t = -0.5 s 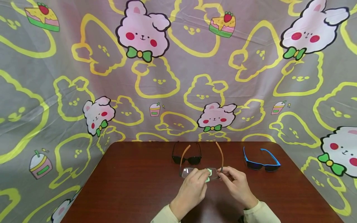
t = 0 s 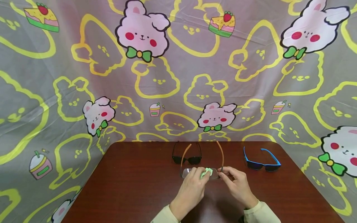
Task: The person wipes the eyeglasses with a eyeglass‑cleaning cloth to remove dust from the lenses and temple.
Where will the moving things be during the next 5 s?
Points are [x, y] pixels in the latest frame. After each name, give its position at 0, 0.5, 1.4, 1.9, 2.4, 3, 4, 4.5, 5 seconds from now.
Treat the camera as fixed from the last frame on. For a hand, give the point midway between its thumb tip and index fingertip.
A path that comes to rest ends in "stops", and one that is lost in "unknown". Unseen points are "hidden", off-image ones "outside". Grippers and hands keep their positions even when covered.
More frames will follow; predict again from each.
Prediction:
light green cleaning cloth: [208, 172] [210, 172] [214, 176] [214, 179] [214, 184] [207, 178] [202, 163] [205, 165] [205, 167]
clear eyeglasses with orange temples: [202, 172] [203, 172] [205, 175] [208, 175] [208, 175] [208, 184] [213, 185] [216, 186] [218, 188]
left hand: [207, 177] [207, 176] [212, 179] [212, 183] [212, 185] [204, 180] [200, 167] [202, 170] [204, 174]
right hand: [219, 173] [219, 174] [219, 173] [219, 173] [219, 172] [219, 169] [213, 171] [212, 172] [211, 174]

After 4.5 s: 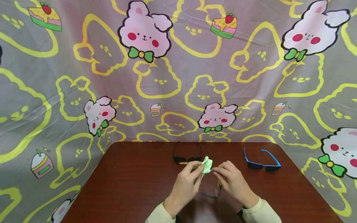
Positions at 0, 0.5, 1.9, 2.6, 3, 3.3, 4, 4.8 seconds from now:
light green cleaning cloth: [206, 165] [206, 167] [192, 198] [190, 197] [188, 196] [188, 194] [187, 190] [185, 188]
clear eyeglasses with orange temples: [217, 186] [220, 188] [219, 193] [220, 194] [220, 194] [221, 194] [223, 194] [224, 193]
left hand: [203, 170] [205, 174] [203, 175] [199, 174] [197, 173] [194, 172] [189, 169] [183, 168]
right hand: [213, 173] [213, 174] [212, 179] [214, 179] [215, 179] [215, 179] [218, 178] [223, 177]

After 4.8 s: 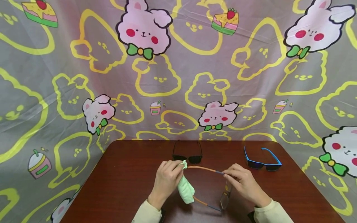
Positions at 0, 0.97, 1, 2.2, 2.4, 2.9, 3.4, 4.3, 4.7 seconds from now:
light green cleaning cloth: [185, 188] [169, 168] [169, 168] [171, 174] [170, 174] [168, 175] [167, 173] [162, 172] [160, 171]
clear eyeglasses with orange temples: [225, 194] [236, 177] [237, 176] [230, 165] [231, 165] [226, 162] stops
left hand: [183, 168] [170, 167] [170, 167] [172, 171] [171, 171] [168, 168] [168, 165] [164, 163] [161, 163]
right hand: [223, 177] [243, 162] [244, 161] [240, 161] [240, 161] [231, 158] [205, 157] [198, 159] [197, 163]

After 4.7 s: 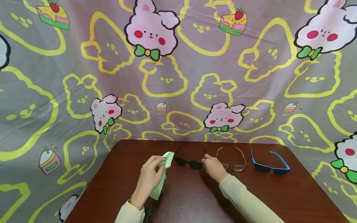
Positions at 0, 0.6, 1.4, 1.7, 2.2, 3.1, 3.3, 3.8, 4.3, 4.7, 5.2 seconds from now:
light green cleaning cloth: [165, 172] [165, 172] [164, 171] [170, 173] [179, 190] [192, 170] [193, 171] [188, 167] [191, 166] [193, 167] [196, 170]
black sunglasses: [189, 163] [191, 173] [200, 168] [202, 170] [204, 172] [204, 173] [204, 172] [204, 170] stops
left hand: [166, 163] [166, 162] [162, 157] [171, 160] [185, 167] [193, 172] [193, 173] [187, 172] [190, 172] [193, 175] [196, 177]
right hand: [202, 165] [206, 168] [217, 167] [221, 171] [223, 174] [222, 172] stops

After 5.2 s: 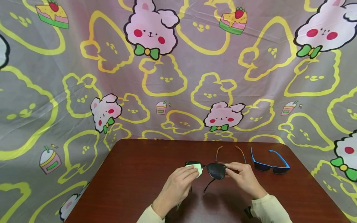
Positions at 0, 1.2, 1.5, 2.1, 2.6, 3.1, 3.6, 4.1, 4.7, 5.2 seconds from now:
light green cleaning cloth: [196, 168] [195, 164] [196, 164] [190, 167] [192, 168] [188, 169] [186, 173] [186, 173] [188, 173] [195, 167]
black sunglasses: [205, 168] [205, 170] [206, 170] [211, 171] [214, 171] [214, 171] [201, 167] [200, 167] [201, 166] [214, 171]
left hand: [196, 176] [197, 172] [200, 172] [206, 174] [210, 178] [211, 176] [216, 177] [216, 180] [217, 182] [209, 178]

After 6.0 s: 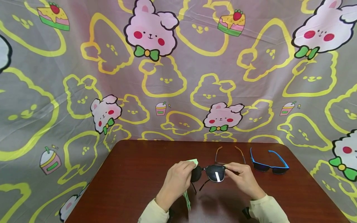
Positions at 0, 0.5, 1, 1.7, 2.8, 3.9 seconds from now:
light green cleaning cloth: [192, 162] [181, 189] [182, 185] [185, 185] [188, 165] [187, 162]
left hand: [194, 168] [183, 161] [185, 163] [185, 162] [187, 167] [187, 168]

